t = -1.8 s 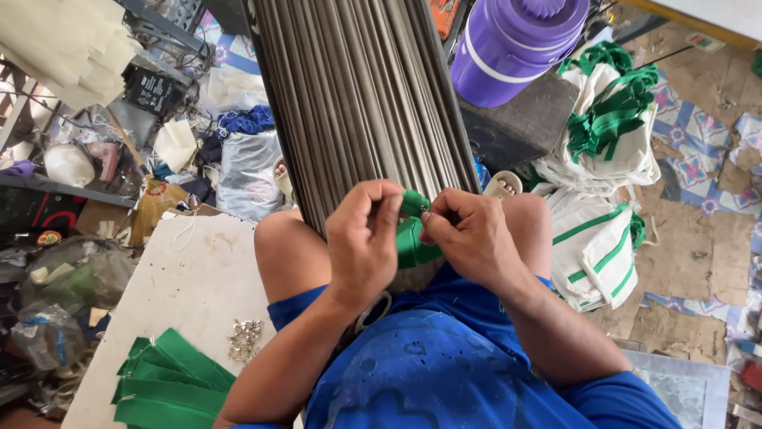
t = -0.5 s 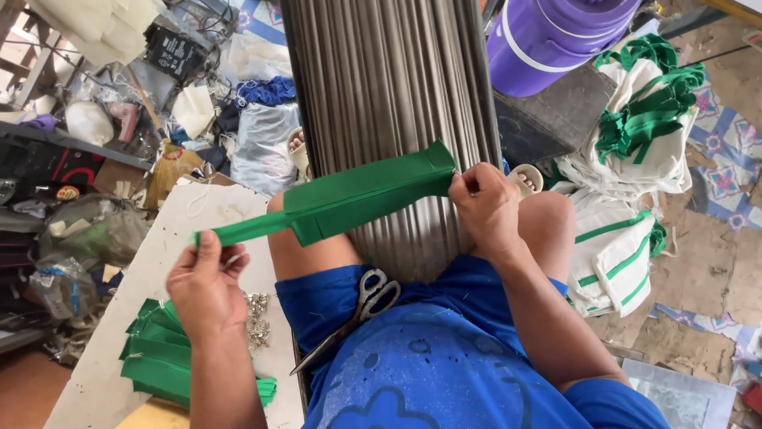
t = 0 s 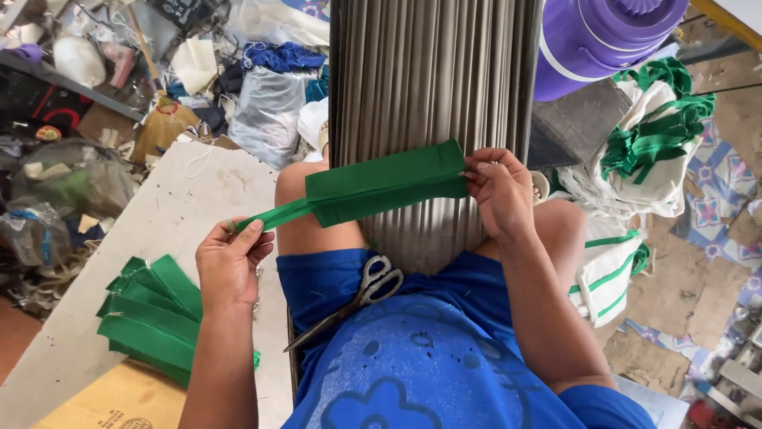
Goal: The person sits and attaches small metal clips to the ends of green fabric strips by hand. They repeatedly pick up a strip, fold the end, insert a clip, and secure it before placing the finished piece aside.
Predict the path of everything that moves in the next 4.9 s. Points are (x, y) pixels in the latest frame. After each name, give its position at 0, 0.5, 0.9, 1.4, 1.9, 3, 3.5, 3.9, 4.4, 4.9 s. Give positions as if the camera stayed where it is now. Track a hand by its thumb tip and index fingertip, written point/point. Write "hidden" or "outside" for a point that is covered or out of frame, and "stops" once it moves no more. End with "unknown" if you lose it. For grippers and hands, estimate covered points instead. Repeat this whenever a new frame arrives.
green fabric zipper strip: (375, 187) (381, 211) (182, 242) (127, 332) stops
green fabric zipper strip: hidden hidden hidden hidden hidden hidden outside outside outside (378, 271)
left hand: (258, 223)/(250, 223) (264, 257)/(256, 254) (180, 362)/(169, 357) (227, 386)/(235, 371) (236, 337)/(230, 324) outside outside outside (113, 369)/(17, 361) (294, 256)/(304, 255)
right hand: (479, 165)/(477, 157) (458, 173)/(474, 156) (159, 183)/(144, 161) (294, 187)/(294, 183) (315, 174)/(312, 157) (304, 176)/(301, 170) (328, 172)/(321, 166) (329, 175)/(324, 165) (298, 207)/(296, 204) (469, 186)/(466, 199)

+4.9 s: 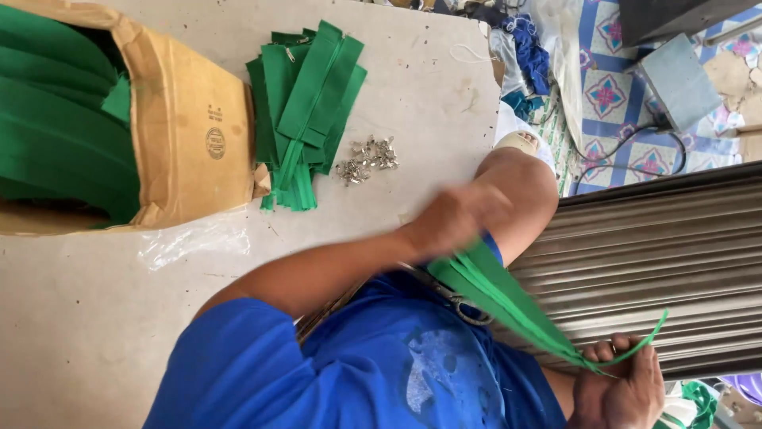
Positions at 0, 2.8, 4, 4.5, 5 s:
green fabric zipper strip: (506, 296) (472, 309) hidden (557, 187) (613, 302)
beige slide sandal: (524, 145) outside (422, 77) stops
beige slide sandal: hidden (582, 306) hidden (511, 10) (445, 26)
left hand: (475, 209)/(485, 219) (359, 0)/outside (501, 52)/(520, 35) (480, 13)/(449, 22) (452, 41)/(456, 73)
right hand: (648, 343)/(637, 347) (548, 338)/(554, 334) unknown

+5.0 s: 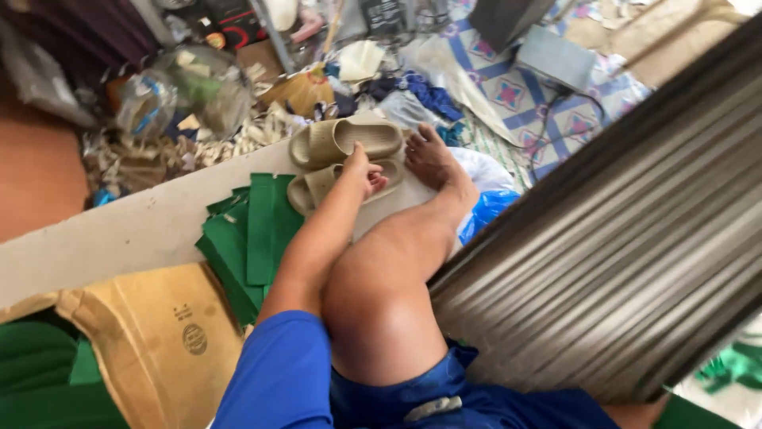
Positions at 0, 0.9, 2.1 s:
green fabric zipper strip: (622, 339) outside hidden
beige slide sandal: (345, 141) (420, 248) (420, 248)
left hand: (357, 150)/(375, 168) (459, 362)/(478, 320) (410, 272)/(583, 116)
right hand: (578, 190)/(629, 184) (608, 341)/outside (745, 263)/(751, 290)

